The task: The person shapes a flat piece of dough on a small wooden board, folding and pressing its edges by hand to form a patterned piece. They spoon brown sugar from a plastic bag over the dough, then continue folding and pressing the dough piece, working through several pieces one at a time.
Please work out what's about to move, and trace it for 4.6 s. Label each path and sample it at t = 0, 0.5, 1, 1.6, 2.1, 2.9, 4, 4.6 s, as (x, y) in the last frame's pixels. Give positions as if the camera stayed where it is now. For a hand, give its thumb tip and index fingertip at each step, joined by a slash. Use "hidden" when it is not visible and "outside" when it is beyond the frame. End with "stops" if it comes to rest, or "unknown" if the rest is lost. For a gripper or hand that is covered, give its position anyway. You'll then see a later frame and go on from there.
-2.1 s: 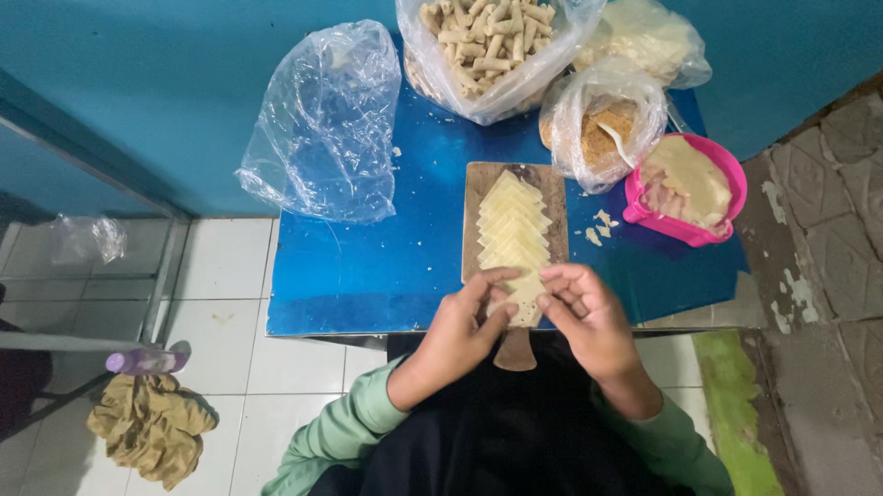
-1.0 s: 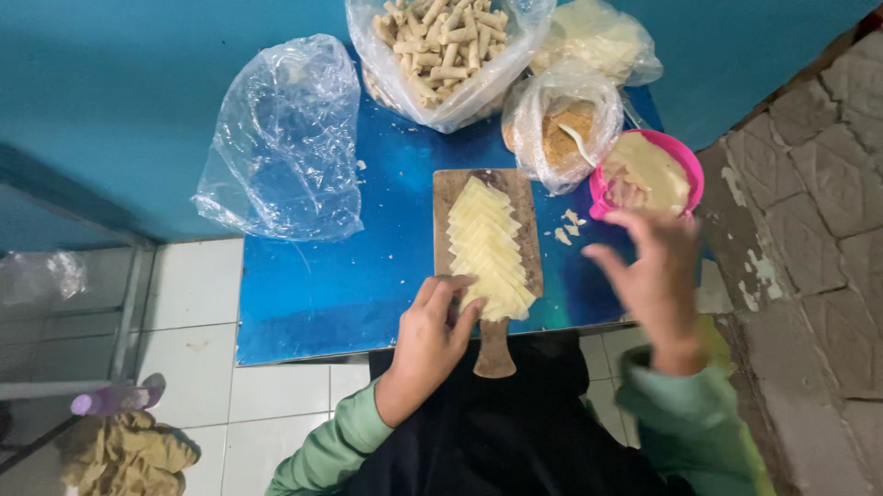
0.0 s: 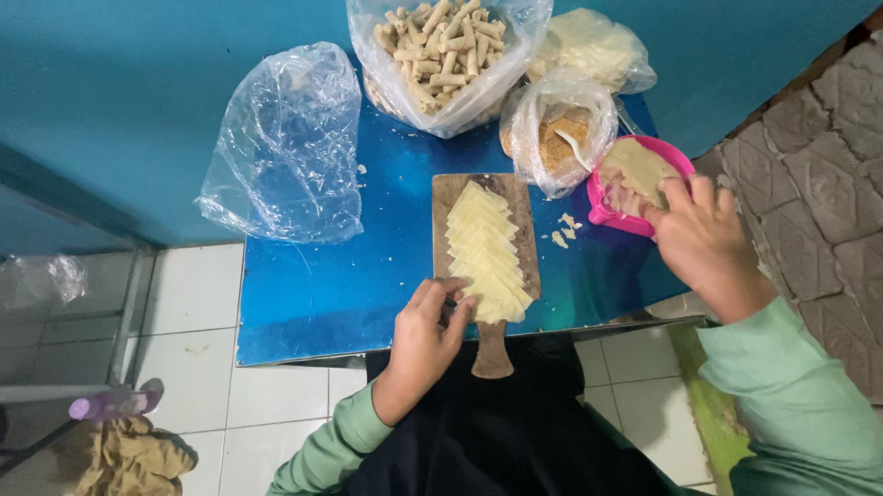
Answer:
left hand: (473, 300)/(462, 284) (477, 296)/(467, 281) (476, 301)/(467, 285) (472, 300)/(463, 284) (465, 293)/(464, 284) (481, 304)/(469, 255) (474, 267)/(458, 225) (473, 274)/(462, 227)
right hand: (660, 229)/(647, 214) (650, 224)/(649, 220) (650, 240)/(650, 218) (643, 238)/(656, 222) (585, 266)/(592, 238) (557, 288)/(501, 281) (527, 236)/(476, 216) (526, 215)/(480, 210)

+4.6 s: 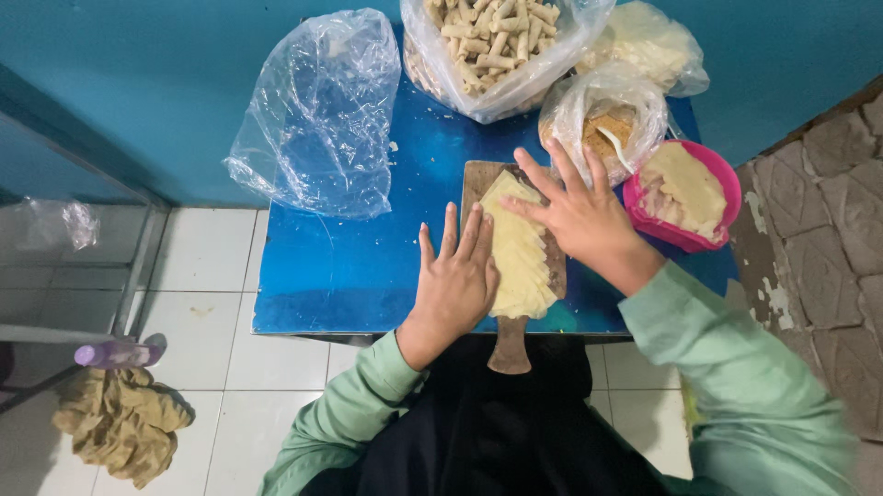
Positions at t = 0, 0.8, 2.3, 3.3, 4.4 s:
right hand: (551, 211)/(504, 201) (531, 325)/(511, 277) (680, 248)/(678, 228) (557, 249)/(515, 237) (584, 236)/(532, 213)

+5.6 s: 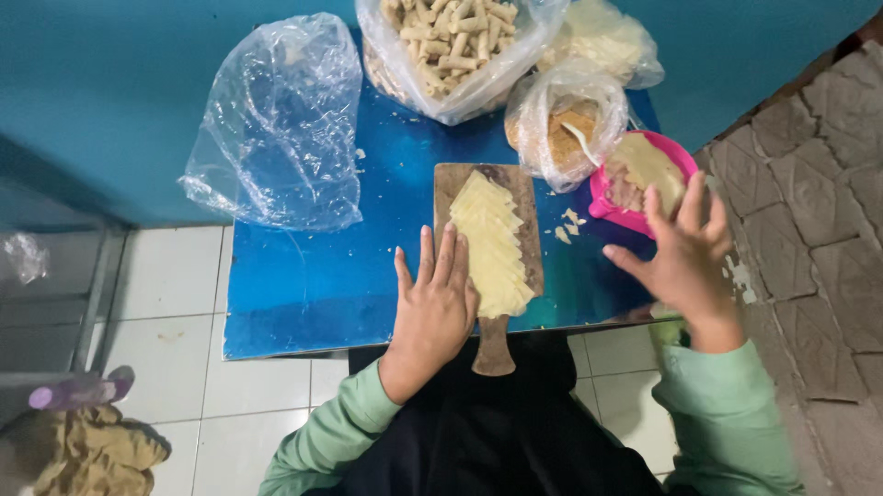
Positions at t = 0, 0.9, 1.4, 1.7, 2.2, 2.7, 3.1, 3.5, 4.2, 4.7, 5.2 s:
plastic bag of brown sugar: (567, 125) (567, 125) (567, 125) (567, 125) (567, 125) (567, 125) (567, 125) (567, 125) (533, 176) (549, 190) (557, 173)
left hand: (469, 284)/(458, 236) (465, 284)/(454, 236) (471, 285)/(459, 237) (472, 284)/(460, 235) (468, 282)/(456, 235) (464, 283)/(452, 236) (457, 276)/(447, 229) (449, 278)/(437, 229) (550, 149)/(555, 139) (568, 161)/(577, 155) (585, 135)/(594, 124)
right hand: (606, 250)/(647, 186) (614, 288)/(614, 249) (540, 316)/(522, 286) (557, 307)/(532, 277) (547, 345)/(529, 299) (541, 278)/(540, 271) (581, 183)/(590, 153) (580, 147)/(577, 140) (522, 223)/(524, 203) (577, 221)/(572, 209) (588, 189)/(583, 172)

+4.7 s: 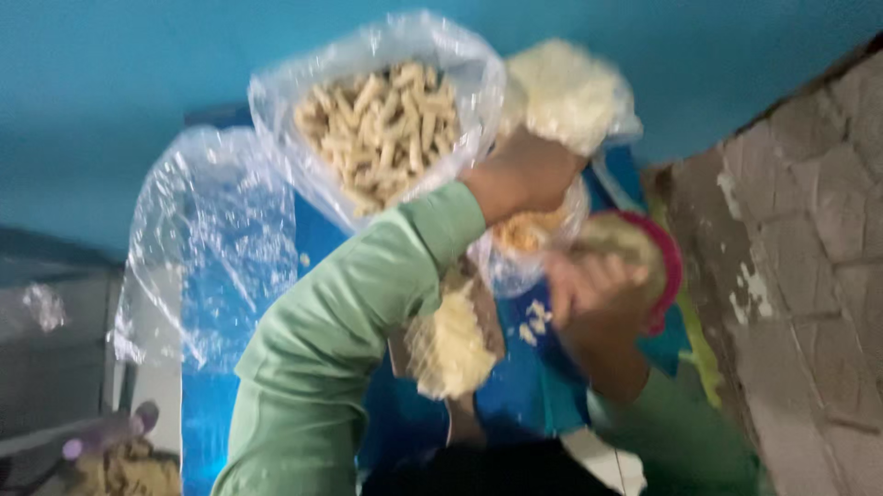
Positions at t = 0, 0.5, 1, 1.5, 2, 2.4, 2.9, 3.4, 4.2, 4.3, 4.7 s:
white plastic spoon: hidden hidden hidden (544, 217) (548, 218) (545, 220) (552, 204) (569, 215) (566, 260) (526, 300) (481, 336)
plastic bag of brown sugar: (531, 231) (538, 211) (550, 195) (536, 200) (539, 194) (533, 204) (536, 195) (542, 201) (551, 208) stops
left hand: (553, 191)/(564, 180) (569, 164)/(581, 148) (550, 212)/(559, 178) (499, 418)/(481, 401) (521, 222)/(480, 217) (487, 239)/(467, 224) (475, 177)/(471, 143) (473, 171)/(477, 146) (472, 451)/(465, 383) (479, 445)/(462, 378) (441, 354)/(418, 344)
right hand: (559, 272)/(554, 258) (569, 237)/(562, 221) (570, 212)/(569, 207) (555, 221)/(555, 216) (560, 215)/(559, 211) (549, 218)/(547, 213) (557, 216)/(558, 206) (578, 203)/(575, 199) (625, 250)/(611, 254) (578, 284)/(567, 283) (521, 353)/(511, 342)

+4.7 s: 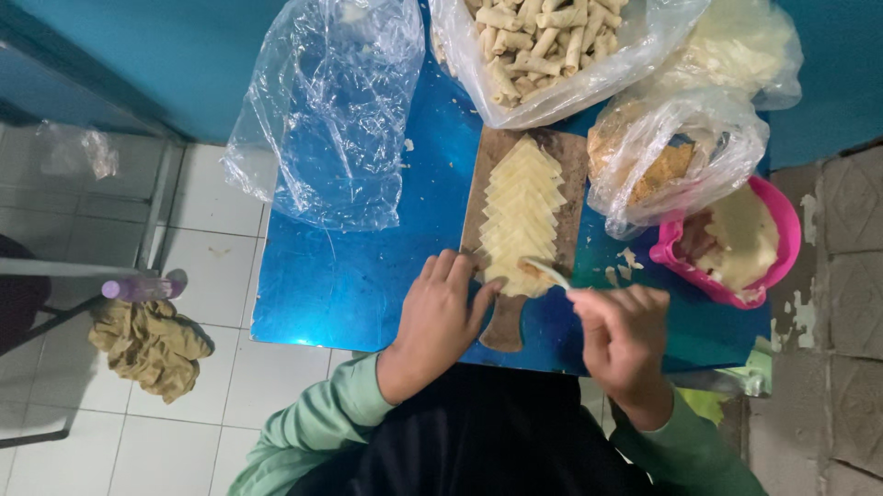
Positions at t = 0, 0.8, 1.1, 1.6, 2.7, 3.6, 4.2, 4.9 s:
white plastic spoon: (552, 274) (670, 177) (660, 191) stops
thin square dough wrapper: (516, 276) (516, 276) (516, 276) (515, 278) (522, 277) (533, 278) (528, 280) (537, 285)
left hand: (498, 286)/(478, 270) (498, 283)/(481, 272) (490, 283)/(477, 278) (485, 286)/(484, 280) (490, 285)/(479, 280) (517, 279)/(522, 259) (511, 291)/(516, 267) (519, 295)/(528, 278)
right hand: (581, 304)/(575, 291) (675, 209)/(682, 179) (571, 284)/(582, 273) (536, 295)/(547, 296) (536, 301)/(548, 287) (541, 301)/(555, 279) (546, 294)/(552, 274) (555, 295)/(573, 284)

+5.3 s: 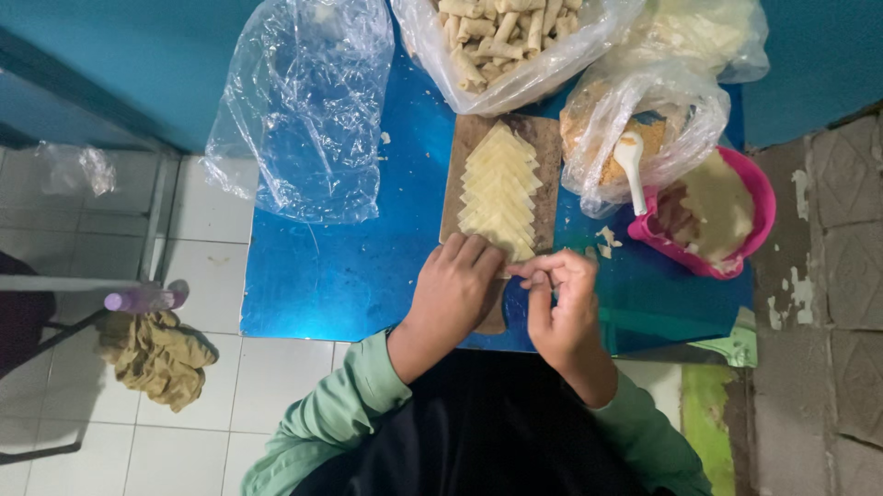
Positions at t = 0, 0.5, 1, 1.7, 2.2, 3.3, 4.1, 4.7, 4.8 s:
white plastic spoon: (632, 167) (632, 167) (632, 167) (632, 167) (632, 167) (632, 167) (632, 167) (665, 140) (662, 150)
thin square dough wrapper: (506, 270) (499, 265) (510, 254) (502, 255) (501, 261) (502, 230) hidden hidden hidden
left hand: (493, 278)/(500, 260) (498, 289)/(496, 254) (503, 247)/(494, 243) (491, 258)/(493, 252) (495, 260)/(503, 244) (497, 260)/(485, 231) (500, 254)/(487, 232) (495, 254)/(477, 233) (496, 254)/(478, 234)
right hand: (532, 269)/(542, 256) (512, 263)/(511, 257) (513, 251)/(525, 255) (515, 257)/(518, 257) (518, 264)/(515, 258) (525, 240)/(518, 223) (625, 203)/(653, 178) (672, 146)/(672, 147) (690, 142)/(685, 148)

